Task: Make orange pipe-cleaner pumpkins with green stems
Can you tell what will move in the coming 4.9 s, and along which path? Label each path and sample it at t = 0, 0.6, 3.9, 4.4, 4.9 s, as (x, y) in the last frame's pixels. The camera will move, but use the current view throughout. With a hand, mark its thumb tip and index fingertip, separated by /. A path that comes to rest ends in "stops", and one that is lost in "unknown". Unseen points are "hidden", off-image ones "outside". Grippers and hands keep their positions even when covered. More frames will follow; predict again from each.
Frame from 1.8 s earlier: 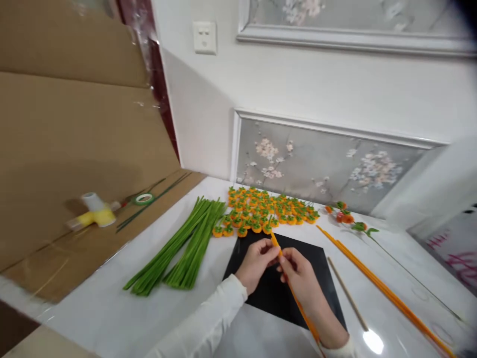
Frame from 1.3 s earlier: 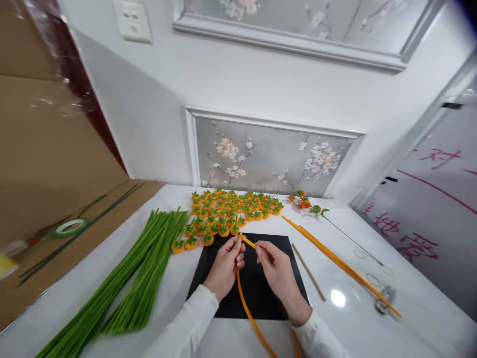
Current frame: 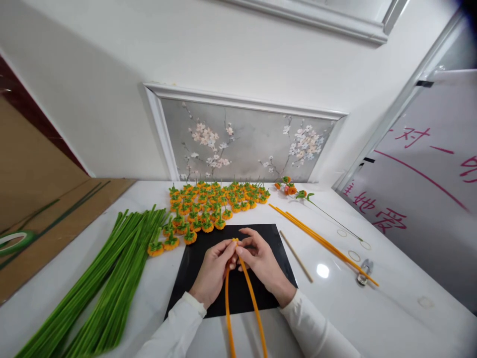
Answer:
orange pipe cleaner: (228, 313) (220, 311) (216, 331) (215, 328) (212, 339)
orange pipe cleaner: (255, 306) (283, 316) (297, 249) stops
left hand: (238, 242)/(241, 248) (240, 243)/(239, 253) (254, 237)/(251, 246) stops

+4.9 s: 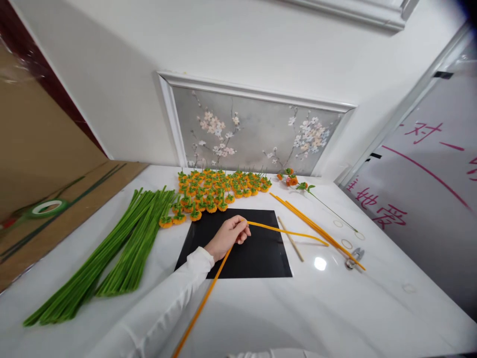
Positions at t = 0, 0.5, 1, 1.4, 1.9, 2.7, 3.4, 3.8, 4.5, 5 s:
orange pipe cleaner: (209, 292) (208, 287) (207, 282) (208, 280) (204, 283) (198, 286) (204, 272) (201, 274) (195, 285) (202, 277)
orange pipe cleaner: (288, 232) (291, 244) (295, 259) (294, 260) (295, 254) (302, 260) (296, 245) (295, 241) (302, 253) (299, 251)

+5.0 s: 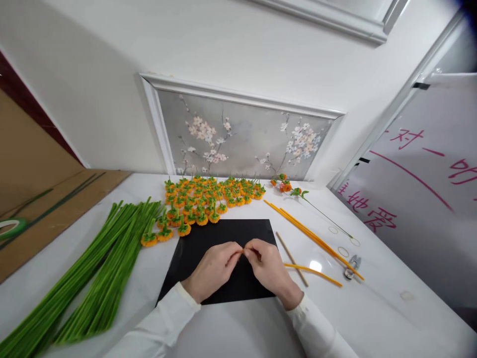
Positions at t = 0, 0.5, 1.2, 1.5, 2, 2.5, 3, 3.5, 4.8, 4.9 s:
orange pipe cleaner: (192, 308) (199, 299) (188, 309) (201, 299) (205, 299) (186, 305) (184, 316) (198, 253) (252, 241) (236, 245)
orange pipe cleaner: (300, 267) (303, 270) (300, 257) (299, 256) (299, 256) (307, 258) (300, 245) (321, 246) (341, 316) (331, 305)
wooden stick: (291, 259) (291, 259) (291, 259) (291, 259) (291, 259) hidden hidden hidden (262, 232) (221, 260)
left hand: (239, 253)/(243, 260) (237, 238)/(245, 255) (246, 256)/(238, 272) (242, 245)/(244, 265) (241, 244)/(239, 256) (235, 245)/(238, 249) (238, 250)/(241, 258) (214, 233)/(217, 224) (225, 236)/(232, 236) (227, 238)/(234, 244)
right hand: (248, 249)/(246, 257) (251, 246)/(245, 251) (248, 249)/(244, 257) (251, 248)/(245, 259) (252, 246)/(247, 245) (260, 241)/(255, 236) (253, 246)/(248, 247) (279, 232)/(268, 226) (272, 220)/(269, 216) (243, 233)/(241, 233)

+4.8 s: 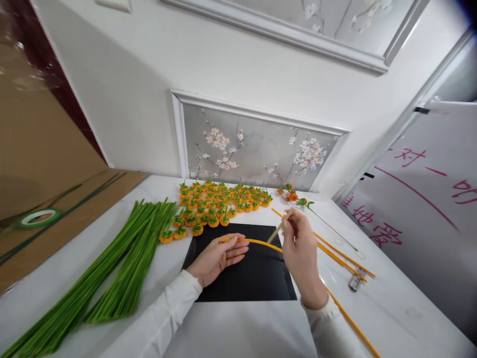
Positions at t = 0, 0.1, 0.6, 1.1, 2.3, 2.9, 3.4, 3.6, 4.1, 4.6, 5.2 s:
orange pipe cleaner: (262, 243) (248, 244) (249, 245) (246, 252) (249, 251) (243, 252) (245, 251) (247, 249) (254, 249) (247, 258) (250, 263)
orange pipe cleaner: (347, 317) (338, 305) (341, 309) (349, 306) (378, 328) (368, 320) (374, 326) (373, 327) (384, 332) (375, 329) (380, 332)
wooden stick: (278, 230) (245, 251) (232, 255) (242, 258) (234, 255) (228, 254) (237, 252) (237, 251) (242, 264) (241, 264) (250, 268)
left hand: (238, 235)/(243, 237) (240, 237)/(245, 244) (243, 241)/(244, 242) (246, 254)/(245, 263) unknown
right hand: (284, 222)/(280, 219) (257, 233)/(254, 233) (251, 245)/(246, 242) (255, 248)/(249, 248) (250, 251)/(253, 259) (249, 254)/(249, 260) (251, 251)/(248, 254) (255, 248)/(248, 251) (258, 251)/(254, 253) (251, 261)/(249, 262) (257, 257)/(252, 262)

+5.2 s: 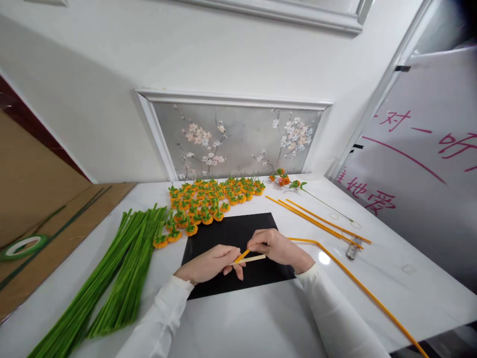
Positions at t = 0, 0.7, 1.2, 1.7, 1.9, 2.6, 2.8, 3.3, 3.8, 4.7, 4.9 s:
orange pipe cleaner: (244, 255) (244, 243) (242, 237) (245, 248) (242, 248) (243, 252) (244, 252) (250, 254) (262, 259) (238, 249) (238, 249)
orange pipe cleaner: (371, 296) (364, 297) (355, 295) (352, 291) (350, 285) (368, 280) (349, 263) (353, 265) (348, 273) (355, 282) (357, 268)
wooden stick: (244, 260) (247, 242) (244, 234) (237, 234) (238, 237) (246, 252) (248, 255) (258, 258) (243, 240) (235, 236) (237, 241)
left hand: (242, 251)/(245, 270) (246, 253)/(238, 247) (243, 242)/(242, 251) (237, 239)/(239, 242) (237, 242)/(237, 253) (237, 254)/(239, 256) (240, 258)/(242, 248) (249, 261)/(252, 250) (235, 243)/(240, 249) (230, 241)/(233, 246) (230, 245)/(237, 248)
right hand: (251, 247)/(247, 253) (246, 248)/(241, 240) (247, 235)/(247, 235) (244, 248)/(241, 256) (249, 245)/(248, 255) (244, 243)/(243, 250) (245, 241)/(246, 246) (251, 248)/(256, 258) (248, 244)/(249, 248) (246, 253)/(253, 266) (245, 251)/(249, 259)

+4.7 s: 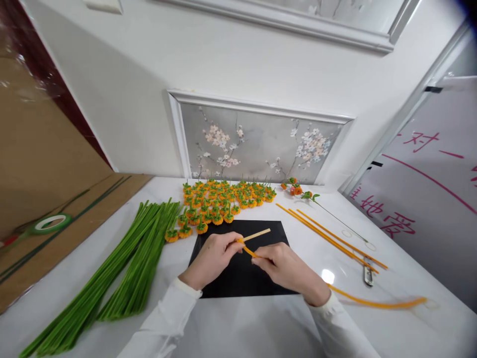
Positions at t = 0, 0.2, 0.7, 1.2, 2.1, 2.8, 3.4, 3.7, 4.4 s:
orange pipe cleaner: (250, 252) (250, 252) (257, 255) (255, 251) (259, 256) (253, 253) (257, 257) (249, 252) (255, 256)
orange pipe cleaner: (376, 304) (379, 289) (392, 299) (369, 287) (361, 286) (387, 307) (392, 316) (388, 315) (355, 282)
wooden stick: (247, 238) (249, 243) (261, 261) (259, 244) (262, 261) (255, 242) (255, 246) (248, 239) (260, 255)
left hand: (242, 242)/(244, 248) (242, 246)/(248, 250) (251, 259)/(253, 261) (249, 248)/(256, 247) (252, 260)/(255, 264) (246, 246)/(254, 246) (252, 252)/(252, 259) (245, 244)/(247, 249) (252, 256)/(252, 257)
right hand: (257, 257)/(263, 270) (257, 254)/(260, 263) (261, 243)/(261, 248) (260, 258)/(263, 271) (263, 243)/(264, 247) (260, 259)/(262, 263) (259, 240)/(259, 255) (255, 254)/(255, 258) (262, 246)/(258, 251)

